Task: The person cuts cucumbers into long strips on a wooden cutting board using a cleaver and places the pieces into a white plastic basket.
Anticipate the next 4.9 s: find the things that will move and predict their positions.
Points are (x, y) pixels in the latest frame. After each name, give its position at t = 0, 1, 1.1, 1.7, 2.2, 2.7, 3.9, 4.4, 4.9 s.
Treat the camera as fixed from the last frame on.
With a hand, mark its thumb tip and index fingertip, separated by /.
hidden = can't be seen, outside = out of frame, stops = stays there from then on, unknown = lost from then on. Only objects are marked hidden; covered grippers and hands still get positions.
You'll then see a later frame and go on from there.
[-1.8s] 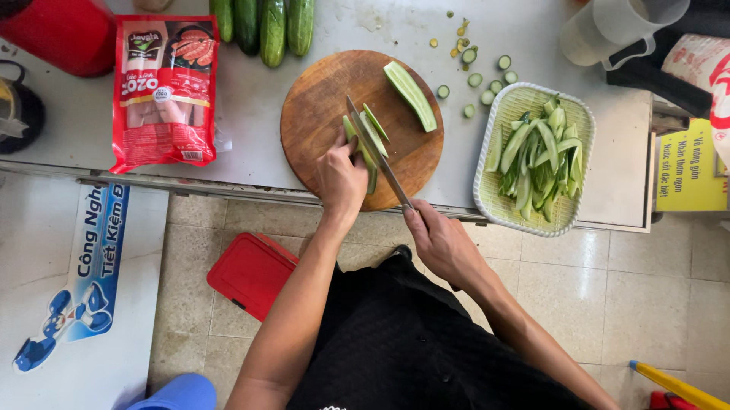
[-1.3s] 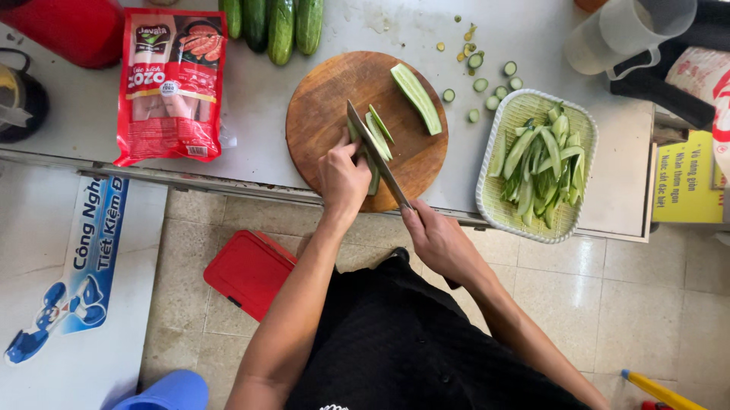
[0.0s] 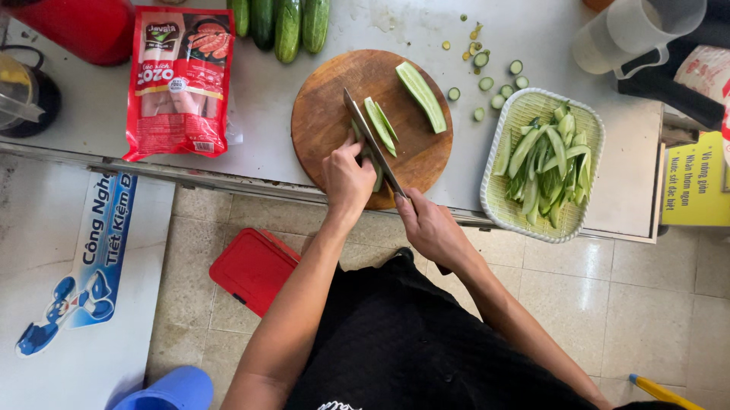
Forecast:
cleaver with wooden handle: (379, 156) (390, 173) (391, 177) (399, 160) (387, 153) (383, 158) (390, 155) (393, 167) (400, 169)
right hand: (397, 198)/(397, 201) (415, 216)/(413, 214) (415, 219)/(414, 218) (417, 204)/(416, 203) (408, 199)/(408, 193) (403, 203)/(405, 203) (410, 203)/(410, 201) (413, 213)/(414, 213) (421, 212)/(420, 206)

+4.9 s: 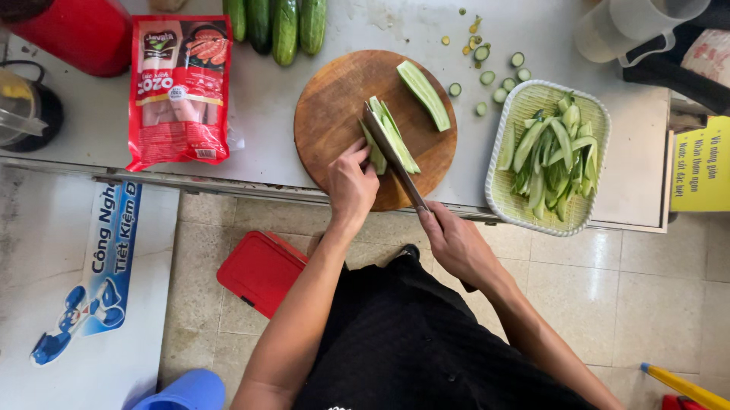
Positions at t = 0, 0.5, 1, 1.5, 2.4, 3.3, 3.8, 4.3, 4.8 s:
cleaver with wooden handle: (400, 169) (387, 164) (386, 163) (386, 169) (392, 170) (388, 170) (394, 188) (410, 175) (399, 148)
halved cucumber piece: (425, 95) (425, 95) (425, 95) (425, 95) (425, 95) (425, 95) (433, 102) (411, 76) (373, 160)
left hand: (371, 162)/(372, 142) (372, 157)/(373, 140) (369, 160)/(370, 142) (374, 154)/(372, 146) (367, 159)/(366, 154) (367, 160)/(366, 157) (400, 82)/(418, 72) (387, 76)/(420, 66) (361, 159)/(368, 136)
right hand: (423, 212)/(422, 205) (410, 208)/(411, 204) (409, 209)/(407, 208) (411, 215)/(410, 208) (417, 219)/(415, 210) (410, 209)/(407, 206) (410, 214)/(406, 212) (431, 205)/(426, 218) (416, 194)/(415, 183)

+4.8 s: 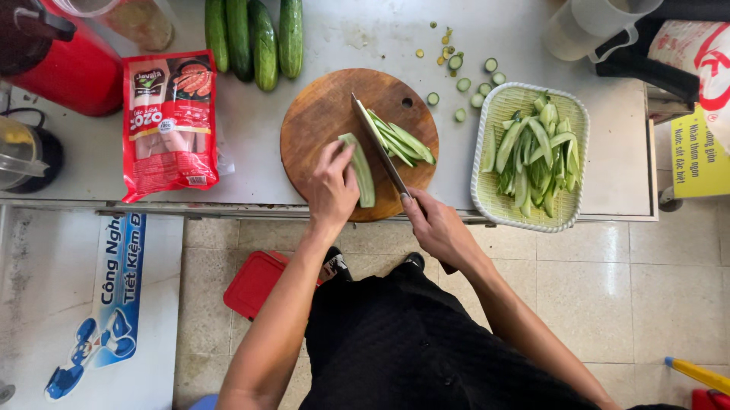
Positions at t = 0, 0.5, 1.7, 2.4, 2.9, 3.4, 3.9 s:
right hand: (404, 198)/(403, 188) (404, 204)/(403, 195) (408, 206)/(407, 201) (397, 208)/(399, 209) (404, 209)/(404, 206) stops

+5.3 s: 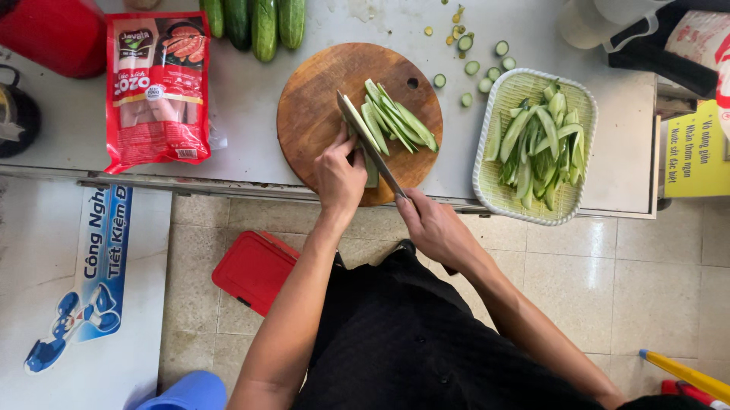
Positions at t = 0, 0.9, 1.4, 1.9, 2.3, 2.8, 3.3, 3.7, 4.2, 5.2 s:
halved cucumber piece: (367, 159) (363, 148) (363, 145) (363, 148) (367, 152) (363, 151) (363, 151) (364, 148) (366, 154) (367, 157)
right hand: (400, 199)/(401, 204) (400, 201)/(401, 199) (404, 201)/(406, 194) (398, 198)/(398, 189) (407, 212)/(406, 205) (405, 207)/(405, 201) (402, 201)/(404, 201) (400, 202)/(401, 200) (394, 197)/(395, 196) (398, 205)/(400, 207)

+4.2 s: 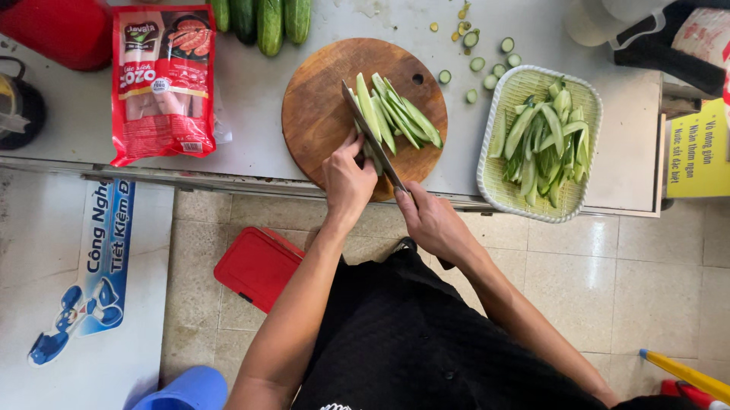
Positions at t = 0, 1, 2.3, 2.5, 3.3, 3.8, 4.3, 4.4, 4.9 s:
cleaver with wooden handle: (378, 148) (383, 160) (381, 150) (390, 156) (380, 161) (384, 162) (412, 147) (408, 146) (389, 171)
left hand: (368, 153)/(366, 130) (368, 154)/(366, 133) (371, 155)/(366, 139) (369, 156)/(364, 143) (366, 156)/(364, 153) (368, 156)/(365, 155) (372, 139)/(368, 125) (380, 138)/(370, 117) (393, 143)/(376, 120)
right hand: (399, 193)/(400, 193) (403, 201)/(404, 203) (402, 193)/(401, 192) (414, 203)/(412, 196) (404, 207)/(402, 196) (409, 208)/(407, 204) (431, 203)/(441, 172) (429, 205)/(439, 173) (411, 217)/(414, 184)

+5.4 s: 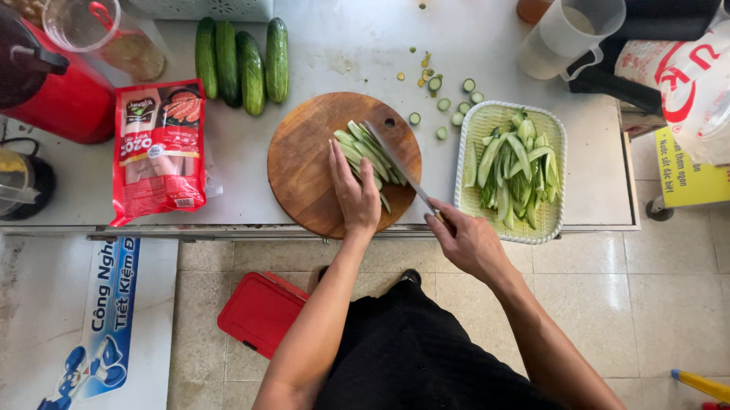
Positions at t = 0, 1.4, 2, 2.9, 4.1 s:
cleaver with wooden handle: (405, 173) (499, 217) (584, 193) (498, 153) (337, 122)
bunch of cucumber strips: (371, 154) (515, 145) (529, 146) (489, 162) (461, 137)
white plastic basket: (510, 172) (510, 172) (510, 172) (510, 172) (474, 154)
left hand: (366, 159)/(333, 139) (517, 162)/(510, 126) (532, 162)/(523, 132) (404, 118)/(421, 101) (438, 126)/(444, 127)
right hand: (428, 220)/(430, 200) (524, 241)/(505, 246) (621, 238)/(597, 246) (511, 212)/(503, 196) (501, 204)/(510, 197)

